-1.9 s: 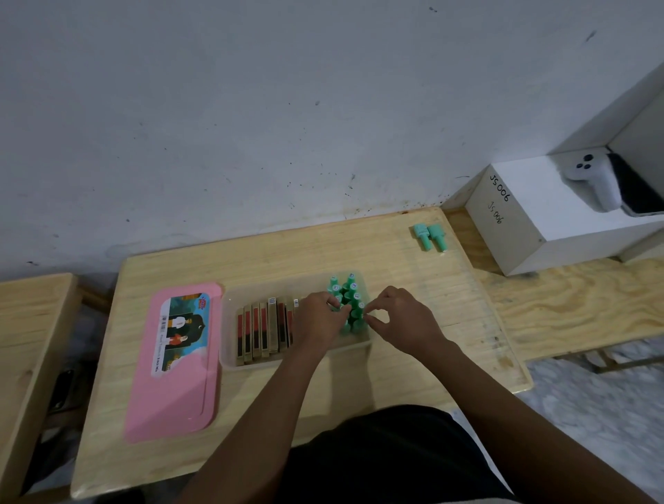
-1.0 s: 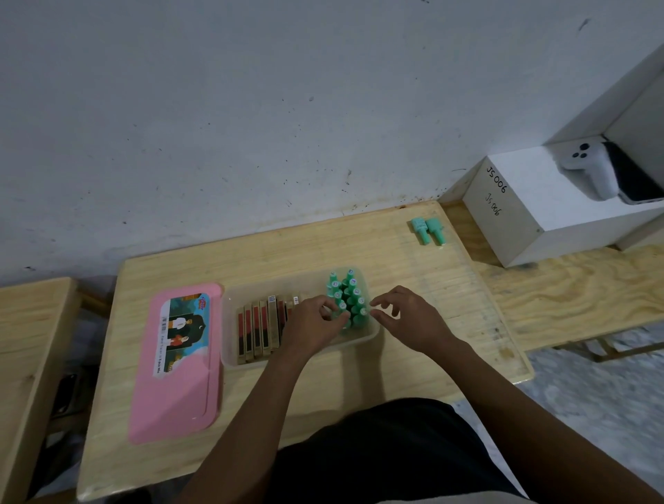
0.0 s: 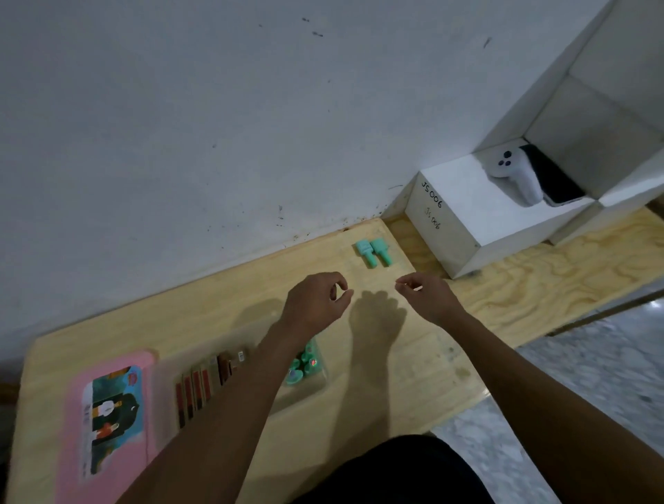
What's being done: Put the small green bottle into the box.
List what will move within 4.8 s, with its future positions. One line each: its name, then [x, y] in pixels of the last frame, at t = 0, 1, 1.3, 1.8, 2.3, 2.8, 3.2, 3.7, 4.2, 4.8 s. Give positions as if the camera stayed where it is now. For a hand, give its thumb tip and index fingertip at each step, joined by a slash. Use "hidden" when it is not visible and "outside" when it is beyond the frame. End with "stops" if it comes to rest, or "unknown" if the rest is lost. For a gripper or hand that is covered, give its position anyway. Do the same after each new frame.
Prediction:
small green bottle: [365, 253] [365, 254] [351, 265] [302, 324] [281, 386] [289, 389] [289, 388] [294, 387] stops
small green bottle: [382, 250] [386, 245] [386, 254] [340, 317] [314, 389] [308, 388] [307, 386] [308, 390] stops
left hand: [351, 290]/[345, 291] [362, 257]/[354, 260] [345, 268]/[338, 267] [300, 310]/[300, 306] [280, 370]/[277, 358] [294, 388]/[291, 374] [292, 384]/[294, 376] [299, 387]/[296, 377] [305, 384]/[297, 379] [305, 384]/[295, 380]
right hand: [396, 283]/[396, 283] [391, 251]/[394, 250] [398, 251]/[399, 252] [356, 291]/[363, 314] [312, 371]/[321, 370] [310, 375]/[316, 369] [309, 374]/[315, 366] [312, 376]/[318, 370] stops

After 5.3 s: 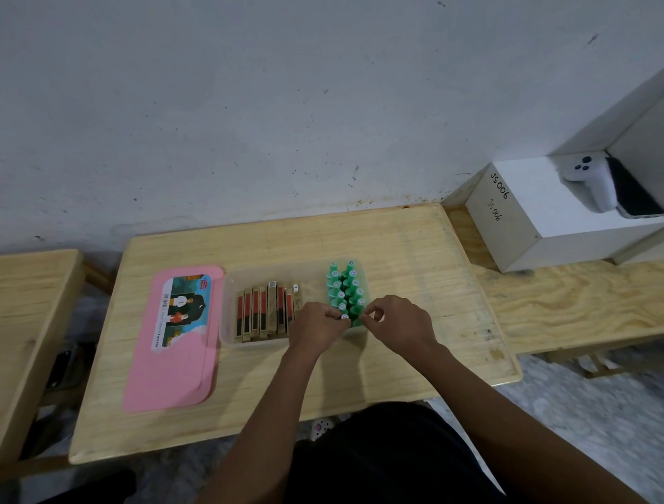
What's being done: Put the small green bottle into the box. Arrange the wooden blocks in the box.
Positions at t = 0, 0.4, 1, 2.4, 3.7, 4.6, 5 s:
slim wooden block with red and black side: [297, 303] [297, 303] [297, 303] [272, 303] [268, 306] [289, 304] [268, 306]
left hand: [352, 319]/[346, 318] [356, 318]/[344, 320] [230, 294]/[216, 291] [223, 306]/[226, 306] stops
right hand: [363, 313]/[363, 311] [362, 302]/[364, 303] [300, 287]/[303, 291] [273, 292]/[263, 303] [269, 295]/[272, 293] [286, 300]/[289, 303] [263, 302]/[271, 299]

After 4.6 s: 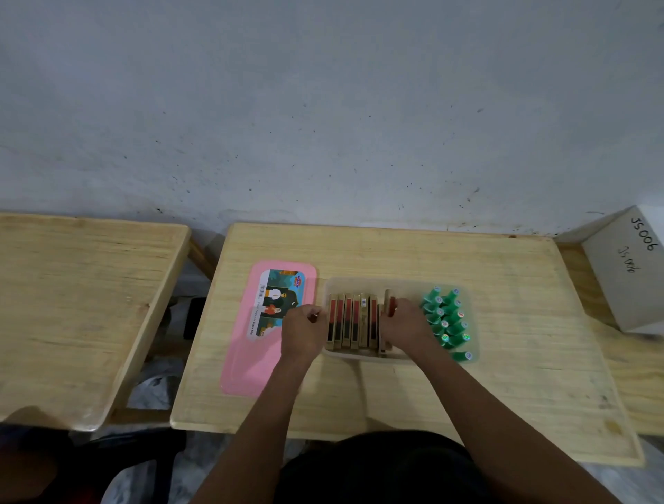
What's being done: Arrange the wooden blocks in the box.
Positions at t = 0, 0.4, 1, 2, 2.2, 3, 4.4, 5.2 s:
slim wooden block with red and black side: [385, 321] [365, 320] [353, 317] [381, 330] [383, 329] hidden hidden [369, 315]
right hand: [382, 316]/[383, 320] [360, 314]/[366, 312] [342, 316]/[349, 314] [379, 334]/[385, 326] [383, 332]/[385, 337] [350, 320]/[349, 320] [356, 319]/[362, 315] [362, 323]/[375, 314]

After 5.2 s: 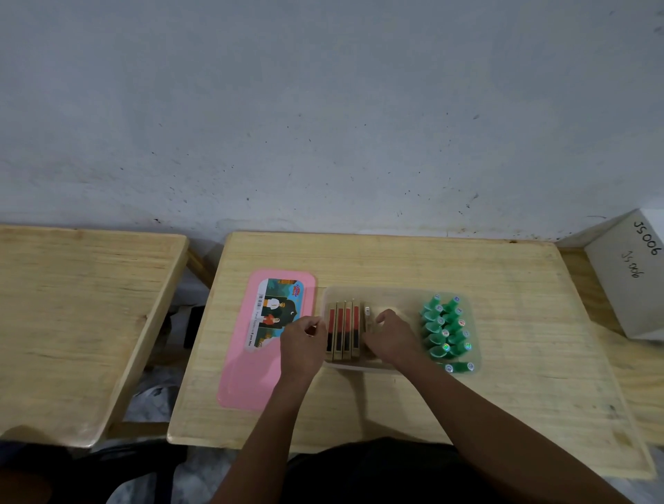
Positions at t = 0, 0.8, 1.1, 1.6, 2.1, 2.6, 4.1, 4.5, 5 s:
slim wooden block with red and black side: [368, 324] [375, 334] [364, 329] [362, 333] [363, 335] [362, 342] [362, 346] [363, 346] [365, 338]
right hand: [362, 332]/[375, 323] [380, 331]/[381, 326] [367, 333]/[364, 329] [360, 318]/[355, 299] [360, 320]/[353, 300] [354, 313]/[346, 297] [341, 318]/[330, 303] [340, 324]/[333, 299] [372, 320]/[364, 300]

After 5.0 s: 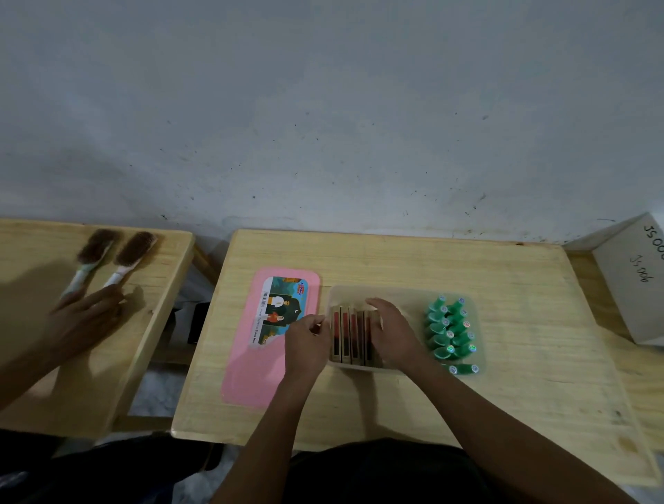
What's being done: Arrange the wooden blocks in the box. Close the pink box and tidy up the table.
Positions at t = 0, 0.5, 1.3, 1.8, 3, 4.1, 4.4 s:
slim wooden block with red and black side: [377, 333] [380, 334] [386, 326] [394, 317] [368, 338] stops
left hand: [325, 320]/[328, 319] [325, 320]/[330, 321] [325, 321]/[330, 321] [325, 320]/[329, 321] [324, 320]/[328, 319] [286, 324]/[267, 323] [265, 341]/[226, 340]
right hand: [377, 320]/[369, 300] [375, 319]/[384, 313] [388, 308]/[373, 308] [393, 304]/[380, 308] [365, 332]/[362, 334] [360, 330]/[361, 323] [337, 366]/[331, 355]

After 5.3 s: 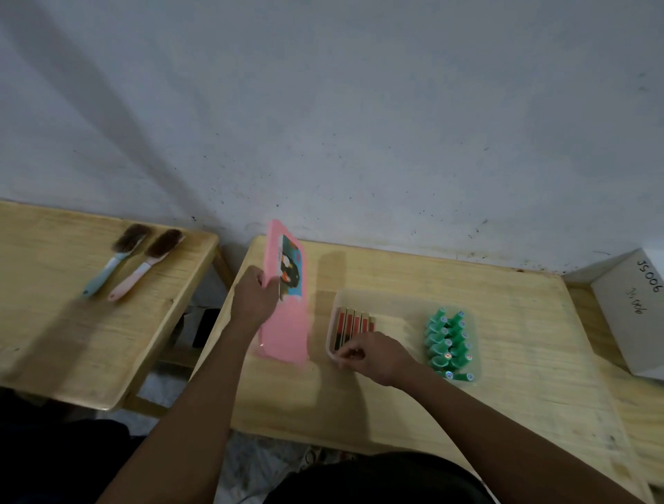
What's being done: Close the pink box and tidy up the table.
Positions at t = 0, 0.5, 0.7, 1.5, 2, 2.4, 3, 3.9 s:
pink lid with picture sticker: [285, 294] [358, 265] [383, 304] [403, 336] [403, 335] [400, 336] [403, 336] [410, 264]
clear plastic box: [403, 338] [403, 338] [403, 338] [403, 338] hidden hidden hidden [408, 278]
left hand: [275, 277]/[263, 285] [320, 262]/[321, 261] [310, 273]/[314, 279] [340, 320]/[328, 340] [358, 315]/[348, 290] [366, 319]/[358, 292] [335, 306]/[338, 310] [353, 246]/[359, 257]
right hand: [339, 359]/[335, 356] [412, 282]/[411, 276] [439, 297]/[435, 288] [454, 311]/[470, 300] [454, 309]/[452, 301] [437, 312]/[441, 300] [464, 327]/[469, 316] [462, 264]/[457, 253]

